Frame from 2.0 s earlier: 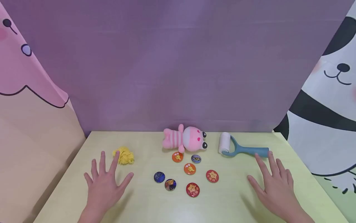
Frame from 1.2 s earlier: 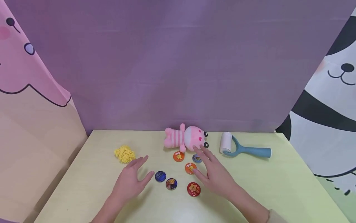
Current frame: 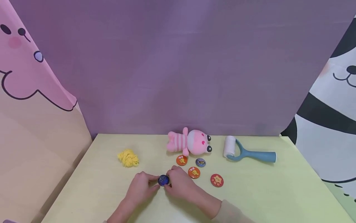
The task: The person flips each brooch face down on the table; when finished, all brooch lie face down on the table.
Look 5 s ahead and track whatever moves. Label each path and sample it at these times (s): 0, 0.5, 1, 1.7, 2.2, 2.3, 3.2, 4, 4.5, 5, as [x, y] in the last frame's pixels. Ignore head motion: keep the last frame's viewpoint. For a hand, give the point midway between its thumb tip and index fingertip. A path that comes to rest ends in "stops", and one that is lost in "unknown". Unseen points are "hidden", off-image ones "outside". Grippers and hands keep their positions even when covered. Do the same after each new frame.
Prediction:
dark blue round brooch: [164, 180] [163, 180] [163, 174] [166, 162] [167, 162] [167, 163] [166, 168] [166, 171] stops
left hand: [167, 179] [168, 179] [167, 170] [169, 160] [171, 162] [171, 162] [171, 167] [171, 169] [171, 170] [172, 172]
right hand: [173, 181] [174, 180] [172, 174] [177, 159] [178, 158] [177, 158] [176, 166] [176, 169] [175, 171] [175, 172]

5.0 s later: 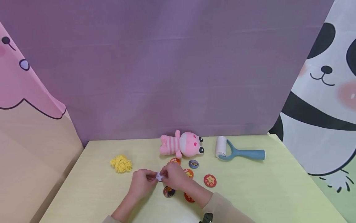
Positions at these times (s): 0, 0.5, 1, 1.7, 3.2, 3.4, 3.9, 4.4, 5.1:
dark brooch with orange picture: [169, 191] [169, 191] [169, 191] [170, 192] [169, 182] [170, 181] [170, 182] [169, 186] [168, 190]
left hand: [166, 175] [170, 182] [173, 189] [175, 190] [174, 177] [175, 177] [175, 181] [175, 184] [175, 188]
right hand: [168, 174] [177, 174] [180, 189] [179, 190] [180, 177] [180, 176] [180, 176] [178, 179] [177, 188]

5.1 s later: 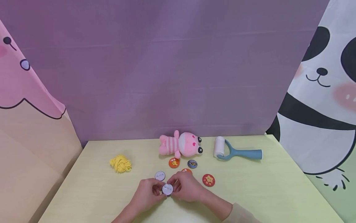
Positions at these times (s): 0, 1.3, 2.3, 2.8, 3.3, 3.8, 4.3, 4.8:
red brooch with yellow star: [190, 195] [190, 195] [190, 195] [190, 195] [190, 195] [190, 193] [190, 188] [190, 185]
left hand: [174, 188] [174, 188] [196, 192] [196, 193] [195, 192] [195, 191] [195, 184] [194, 180]
right hand: [176, 187] [180, 184] [201, 185] [200, 191] [198, 193] [199, 192] [200, 189] [200, 186]

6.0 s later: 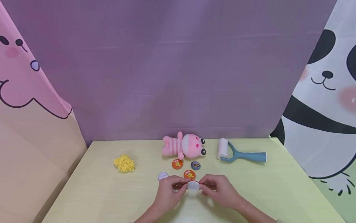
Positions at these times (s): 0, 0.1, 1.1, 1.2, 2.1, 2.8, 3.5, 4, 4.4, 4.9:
red brooch with yellow star: [193, 186] [193, 186] [194, 191] [194, 192] [194, 195] [194, 197] stops
left hand: [196, 180] [196, 181] [197, 186] [198, 189] [199, 194] [200, 196] [198, 180] [202, 165] stops
right hand: [204, 185] [205, 185] [203, 184] [203, 185] [201, 193] [201, 195] [208, 174] [208, 163] [206, 165] [206, 166]

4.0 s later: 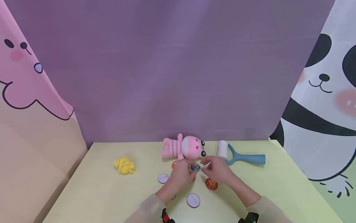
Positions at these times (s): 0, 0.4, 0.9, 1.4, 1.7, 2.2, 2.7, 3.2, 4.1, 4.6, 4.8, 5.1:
small grey-blue brooch: [195, 167] [196, 168] [196, 167] [196, 167] [196, 168] [197, 168] [199, 159] [201, 155] [204, 155] [203, 160] [203, 161] [203, 163]
left hand: [202, 167] [202, 167] [200, 168] [200, 167] [199, 168] [201, 167] [204, 156] [207, 151] [209, 153] [208, 158] [208, 160] [209, 162]
right hand: [208, 165] [206, 166] [205, 167] [205, 167] [205, 167] [205, 167] [206, 161] [208, 157] [212, 154] [212, 156] [212, 157] [212, 159]

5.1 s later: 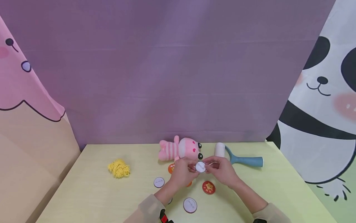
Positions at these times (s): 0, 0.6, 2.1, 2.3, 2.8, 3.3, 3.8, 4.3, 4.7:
left hand: [206, 165] [206, 170] [205, 172] [200, 168] [178, 165] [180, 168] [182, 169] [181, 168] [181, 163]
right hand: [209, 162] [207, 170] [208, 173] [207, 172] [196, 169] [185, 174] [186, 173] [185, 167] [186, 163]

